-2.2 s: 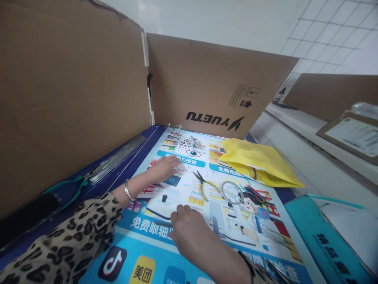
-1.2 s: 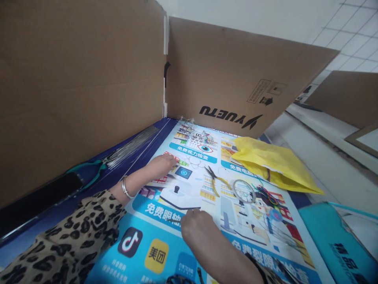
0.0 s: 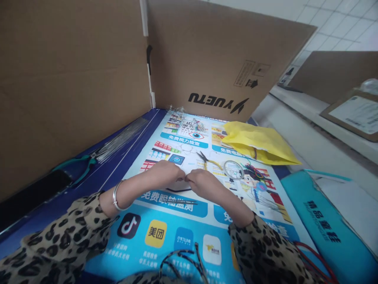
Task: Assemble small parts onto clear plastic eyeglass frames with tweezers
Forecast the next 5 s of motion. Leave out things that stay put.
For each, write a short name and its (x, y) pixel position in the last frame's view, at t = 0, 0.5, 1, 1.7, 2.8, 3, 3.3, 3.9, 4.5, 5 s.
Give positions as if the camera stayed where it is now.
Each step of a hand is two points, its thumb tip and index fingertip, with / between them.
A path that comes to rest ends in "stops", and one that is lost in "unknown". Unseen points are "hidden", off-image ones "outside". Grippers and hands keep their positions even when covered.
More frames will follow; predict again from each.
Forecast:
yellow-handled needle-nose pliers: (206, 161) (206, 161) (206, 161) (206, 161) (206, 161) (206, 161) (206, 161) (202, 162) (198, 167) (194, 169)
left hand: (178, 178)/(176, 181) (180, 174)/(179, 179) (181, 172)/(180, 175) (178, 166)/(180, 168) (185, 163)/(184, 164) (185, 165)/(184, 167) (184, 162)/(183, 164) (179, 153)/(178, 156) (175, 151)/(172, 153) (178, 156)/(174, 157)
right hand: (191, 181)/(189, 184) (192, 178)/(191, 179) (190, 172)/(189, 173) (192, 166)/(189, 166) (190, 163)/(189, 163) (191, 165)/(189, 164) (198, 160)/(197, 156) (205, 169)/(202, 160) (194, 168)/(198, 166) (195, 170)/(195, 167)

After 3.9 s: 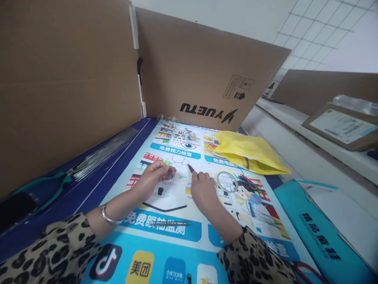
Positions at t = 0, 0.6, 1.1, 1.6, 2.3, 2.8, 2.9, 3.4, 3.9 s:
yellow-handled needle-nose pliers: (194, 174) (190, 180) (186, 183) (185, 184) (187, 186) (182, 185) stops
small clear eyeglass frame piece: (177, 173) (172, 174) (170, 178) (170, 179) (173, 177) (170, 180) stops
right hand: (197, 182)/(194, 172) (186, 182)/(190, 180) (186, 184)/(186, 181) (189, 184)/(185, 180) (182, 189)/(183, 186) (186, 185)/(181, 180) stops

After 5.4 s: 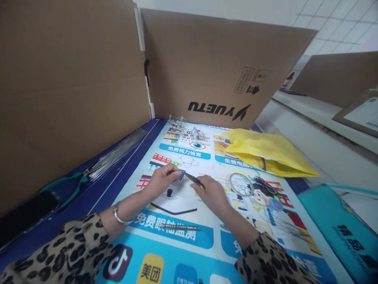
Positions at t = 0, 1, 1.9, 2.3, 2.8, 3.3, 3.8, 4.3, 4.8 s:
left hand: (181, 173)/(180, 177) (172, 174)/(171, 175) (176, 177)/(179, 175) (176, 177)/(179, 175) (180, 179)/(182, 180) (180, 178)/(182, 180) (181, 177)/(183, 179) (180, 177)/(181, 180) (176, 174)/(178, 179)

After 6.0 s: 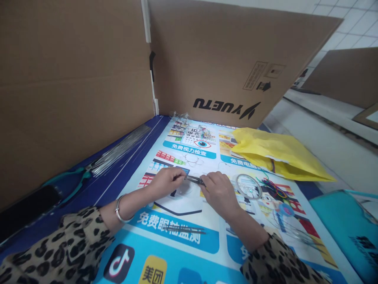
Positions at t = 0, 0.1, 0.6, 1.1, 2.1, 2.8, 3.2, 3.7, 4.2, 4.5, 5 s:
left hand: (181, 178)/(185, 183) (182, 178)/(185, 182) (181, 179)/(186, 183) (182, 181)/(183, 185) (181, 180)/(184, 184) (183, 184)/(186, 188) (186, 184)/(185, 186) (187, 180)/(184, 183) (188, 181)/(185, 184) (190, 182)/(188, 186) (187, 173)/(183, 179)
right hand: (202, 184)/(201, 179) (202, 184)/(201, 179) (202, 185)/(201, 180) (202, 184)/(202, 183) (204, 184)/(203, 182) (204, 185)/(202, 183) (204, 185)/(201, 181) (199, 187)/(199, 187) (202, 185)/(200, 183) (201, 186)/(200, 184) (199, 182)/(202, 186)

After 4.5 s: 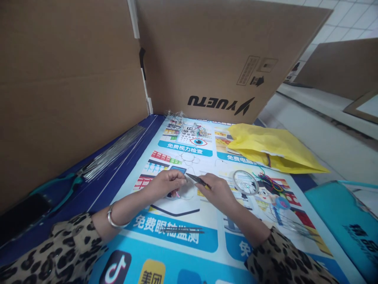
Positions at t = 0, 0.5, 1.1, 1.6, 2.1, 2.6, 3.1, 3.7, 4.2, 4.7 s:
small clear eyeglass frame piece: (187, 184) (183, 179) (178, 186) (180, 186) (181, 187) (182, 186) (182, 185) (184, 185) (183, 186) (186, 183)
left hand: (186, 181)/(184, 185) (183, 173)/(179, 178) (182, 172)/(179, 178) (183, 172)/(180, 180) (182, 172)/(180, 179) (182, 172)/(180, 180) (182, 172)/(179, 179) (184, 174)/(180, 181) (183, 173)/(180, 180) (186, 180)/(181, 186)
right hand: (198, 185)/(197, 183) (196, 181)/(199, 185) (185, 188)/(196, 185) (187, 186)/(196, 183) (188, 188)/(196, 179) (190, 187)/(193, 173) (194, 185)/(193, 176) (196, 181)/(197, 175) (191, 187)/(195, 177) (195, 185)/(194, 174)

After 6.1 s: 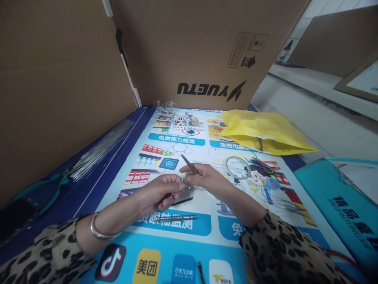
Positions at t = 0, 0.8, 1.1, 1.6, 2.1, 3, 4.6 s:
yellow-handled needle-nose pliers: (194, 170) (194, 167) (194, 167) (186, 153) (182, 140) stops
small clear eyeglass frame piece: (185, 185) (179, 182) (179, 181) (176, 162) (174, 150) stops
left hand: (185, 184)/(178, 190) (181, 179)/(176, 182) (181, 177)/(176, 182) (175, 161)/(171, 165) (175, 151)/(171, 155) (178, 143)/(176, 152) (178, 148)/(177, 154)
right hand: (187, 179)/(181, 172) (187, 175)/(187, 175) (187, 175)/(187, 176) (179, 158)/(181, 159) (176, 146)/(181, 148) (177, 144)/(179, 147) (176, 142)/(178, 145)

